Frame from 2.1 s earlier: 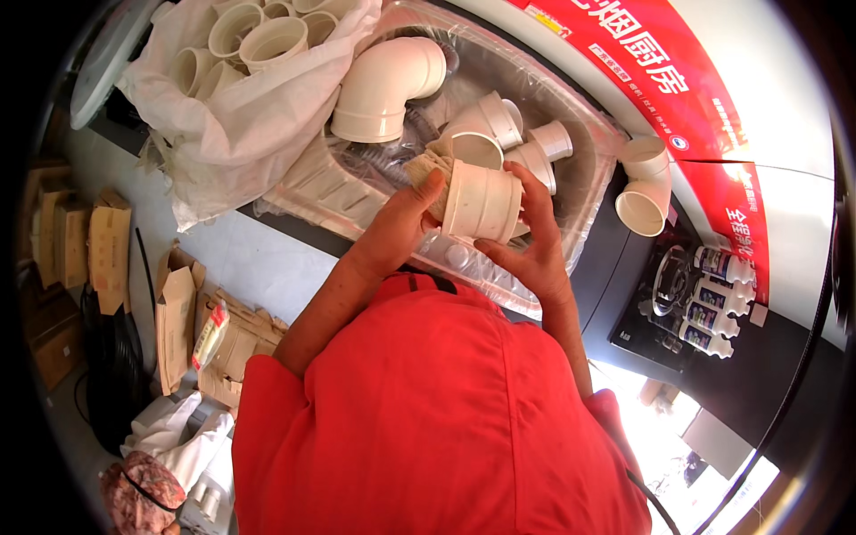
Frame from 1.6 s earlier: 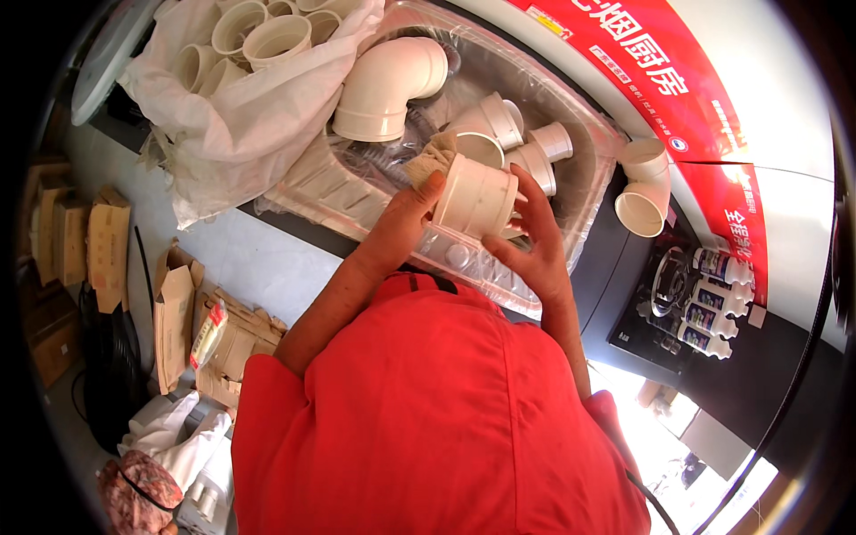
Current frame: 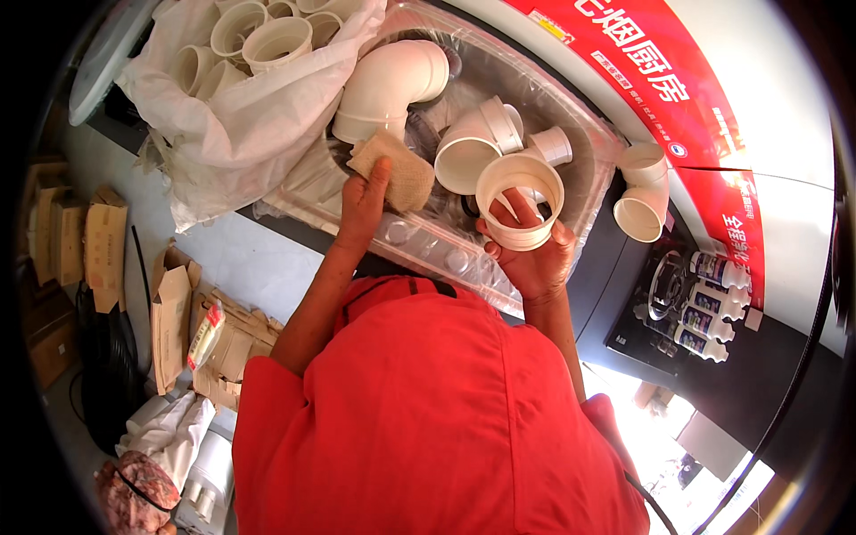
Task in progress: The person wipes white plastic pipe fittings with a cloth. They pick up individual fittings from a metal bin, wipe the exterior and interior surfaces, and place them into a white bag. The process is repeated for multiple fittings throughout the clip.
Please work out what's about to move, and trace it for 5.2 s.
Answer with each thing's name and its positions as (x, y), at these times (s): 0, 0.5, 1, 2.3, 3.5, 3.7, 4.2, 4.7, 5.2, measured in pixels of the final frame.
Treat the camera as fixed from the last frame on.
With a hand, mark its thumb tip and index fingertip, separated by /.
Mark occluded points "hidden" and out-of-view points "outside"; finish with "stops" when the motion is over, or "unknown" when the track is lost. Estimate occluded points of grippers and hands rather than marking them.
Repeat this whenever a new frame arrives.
beige cloth: (395, 170) (413, 172) (429, 180) (428, 181) (423, 180) (423, 183) (410, 152) (449, 158) (410, 163)
white plastic pipe coupling: (519, 201) (498, 186) (449, 84) outside stops
white plastic pipe coupling: (550, 146) (550, 146) (550, 146) (550, 146) (549, 147) (564, 138) (513, 154) (499, 172) (471, 174)
left hand: (384, 161)/(399, 165) (420, 173)/(414, 178) (430, 185)/(420, 188) (425, 182)/(413, 190) (419, 181)/(409, 186) (419, 181)/(411, 178) (377, 133)/(390, 126) (473, 194)/(481, 167) (446, 177)/(457, 154)
right hand: (562, 225)/(502, 184) (529, 207)/(515, 179) (472, 113)/(495, 56) (515, 211)/(518, 192) (560, 160)/(564, 159) (575, 161)/(576, 162) (549, 178)/(526, 170) (521, 190)/(505, 189) (492, 214)/(515, 183)

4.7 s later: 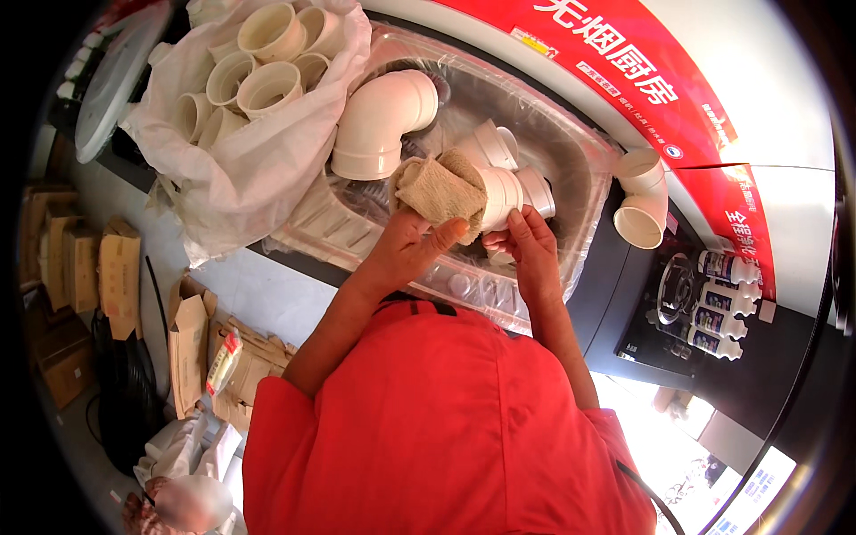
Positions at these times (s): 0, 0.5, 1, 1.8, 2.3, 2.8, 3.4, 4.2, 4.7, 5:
beige cloth: (440, 191) (405, 198) (427, 218) (425, 218) (430, 219) (431, 218) (427, 219) (427, 216) (431, 217) (423, 213)
white plastic pipe coupling: (492, 198) (462, 205) (473, 240) (475, 239) (479, 244) (478, 243) (478, 242) (475, 242) (477, 246) (471, 239)
left hand: (464, 225)/(473, 197) (440, 210)/(450, 184) (465, 254)/(475, 223) (451, 242)/(476, 222) (442, 234)/(476, 225) (443, 228)/(476, 224) (458, 255)/(479, 215) (431, 213)/(479, 220) (432, 217)/(476, 225) (420, 204)/(477, 214)
right hand: (516, 213)/(501, 213) (487, 240)/(508, 208) (495, 256)/(497, 204) (496, 251)/(491, 205) (503, 250)/(495, 205) (501, 249)/(496, 208) (503, 234)/(490, 210) (504, 241)/(496, 204) (502, 243)/(496, 207) (496, 241)/(490, 207)

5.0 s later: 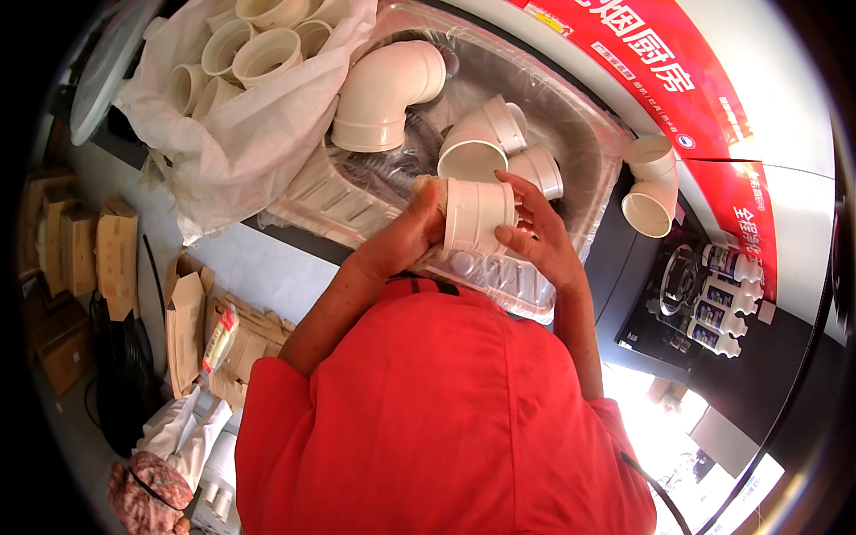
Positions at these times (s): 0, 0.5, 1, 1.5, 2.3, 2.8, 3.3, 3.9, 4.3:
beige cloth: (428, 187) (434, 191) (437, 197) (438, 206) (445, 211) (445, 210) (449, 211) (436, 204) (439, 204)
white plastic pipe coupling: (479, 217) (482, 222) (486, 224) (490, 229) (494, 235) (496, 234) (499, 236) (489, 224) (490, 225)
left hand: (426, 177)/(485, 191) (445, 197)/(486, 206) (449, 217)/(485, 202) (457, 230)/(491, 222) (439, 227)/(484, 208) (434, 216)/(490, 211) (444, 225)/(492, 212) (426, 198)/(486, 193) (424, 194)/(488, 194)
right hand: (504, 220)/(499, 185) (504, 217)/(497, 187) (506, 217)/(495, 192) (516, 216)/(501, 192) (527, 218)/(499, 198) (521, 218)/(505, 191) (530, 209)/(502, 204) (534, 221)/(514, 183) (525, 217)/(512, 185)

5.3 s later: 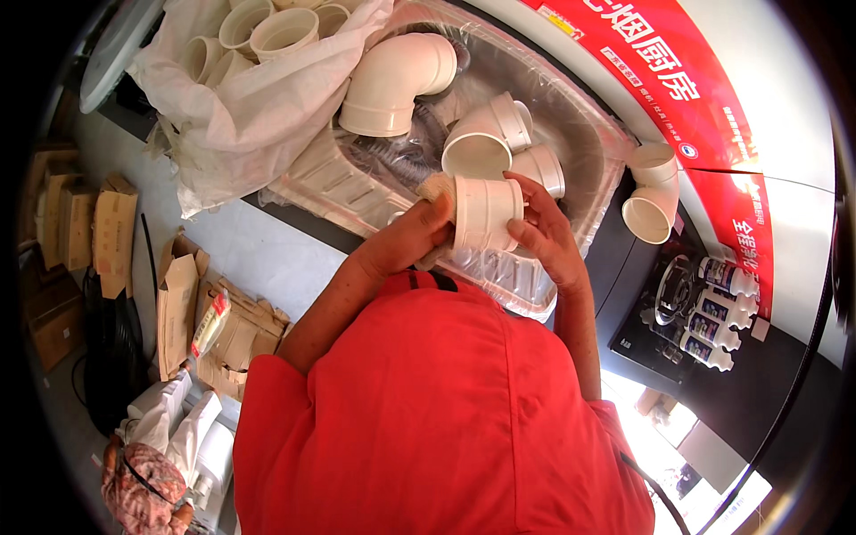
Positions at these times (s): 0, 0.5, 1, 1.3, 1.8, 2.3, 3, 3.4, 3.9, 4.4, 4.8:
beige cloth: (437, 190) (446, 205) (443, 203) (442, 201) (443, 201) (449, 190) (463, 183) (433, 163) (438, 171) (429, 170) (418, 163)
white plastic pipe coupling: (487, 214) (494, 221) (495, 218) (494, 213) (495, 214) (501, 210) (550, 191) (546, 193) (507, 203) (498, 193) (482, 187)
left hand: (436, 192)/(482, 193) (482, 251)/(493, 203) (493, 267)/(495, 208) (489, 244)/(496, 200) (490, 252)/(497, 207) (452, 200)/(485, 191) (432, 170)/(456, 156) (420, 162)/(432, 144) (464, 198)/(475, 189) (449, 174)/(463, 161) (446, 170)/(452, 157)
right hand: (513, 221)/(509, 178) (519, 231)/(513, 177) (515, 224)/(507, 186) (522, 227)/(513, 179) (528, 224)/(509, 179) (528, 208)/(513, 179) (594, 189)/(537, 173) (595, 194)/(540, 173) (569, 214)/(520, 166) (541, 200)/(544, 164) (498, 217)/(497, 208)

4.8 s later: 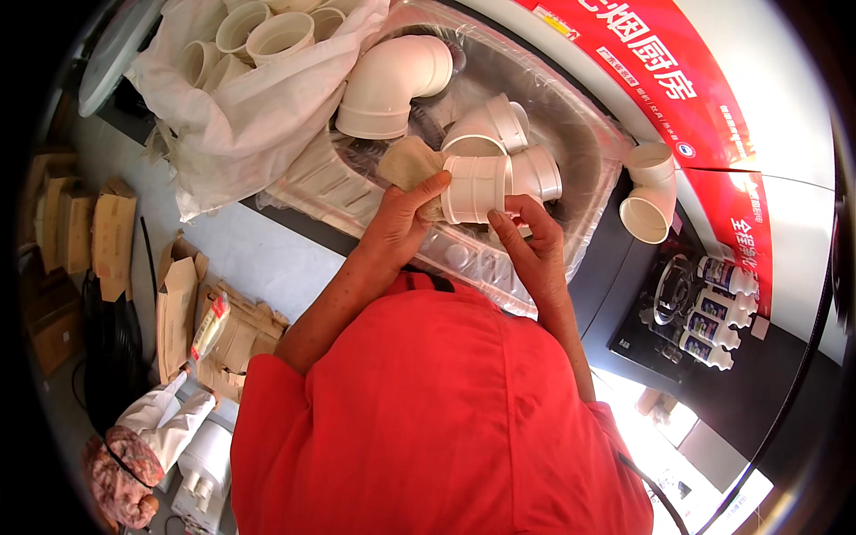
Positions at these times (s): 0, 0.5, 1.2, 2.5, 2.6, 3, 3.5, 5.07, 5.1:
beige cloth: (412, 166) (421, 185) (429, 179) (447, 186) (434, 178) (431, 177) (439, 190) stops
white plastic pipe coupling: (476, 189) (477, 189) (483, 187) (514, 187) (514, 187) (513, 187) (502, 198) stops
left hand: (440, 173)/(446, 159) (464, 217)/(462, 181) (434, 174)/(457, 167) (455, 201)/(455, 159) (441, 181)/(434, 144) (429, 193)/(435, 149) (461, 221)/(459, 173) (473, 246)/(473, 224) (474, 247)/(473, 225)
right hand: (492, 219)/(492, 209) (502, 216)/(499, 210) (503, 211)/(505, 193) (536, 206)/(533, 190) (537, 206)/(534, 189) (537, 207)/(533, 190) (523, 218)/(521, 199) stops

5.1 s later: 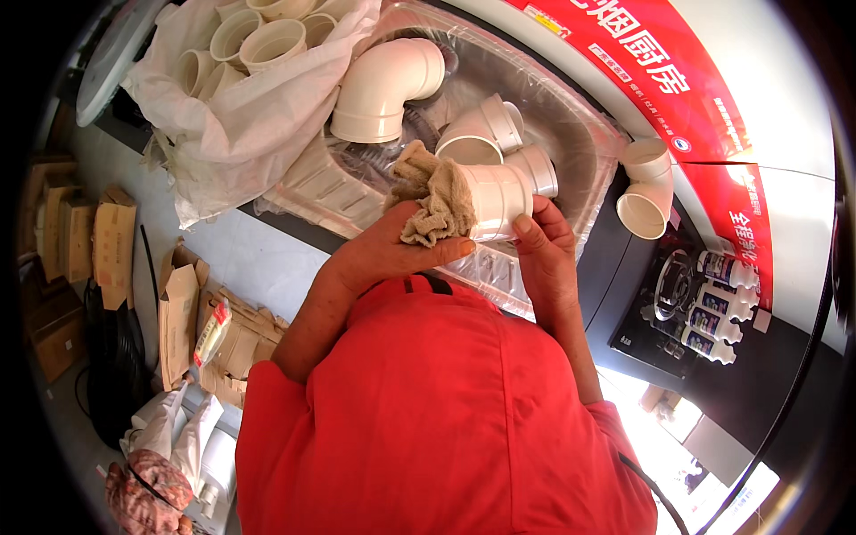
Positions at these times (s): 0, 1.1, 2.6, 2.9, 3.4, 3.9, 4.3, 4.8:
beige cloth: (435, 195) (427, 209) (426, 180) (427, 177) (408, 187) (406, 191) (402, 197) (401, 198)
white plastic pipe coupling: (499, 201) (480, 225) (417, 184) (415, 182) (407, 189) (406, 193) stops
left hand: (470, 248)/(469, 225) (477, 233)/(479, 210) (374, 155)/(418, 157) (366, 156)/(416, 156) (356, 158)/(410, 158) stops
right hand: (520, 218)/(514, 200) (520, 193)/(479, 189) (486, 236)/(484, 236) (488, 234)/(485, 237) (491, 232)/(488, 229) (489, 235)/(487, 232) stops

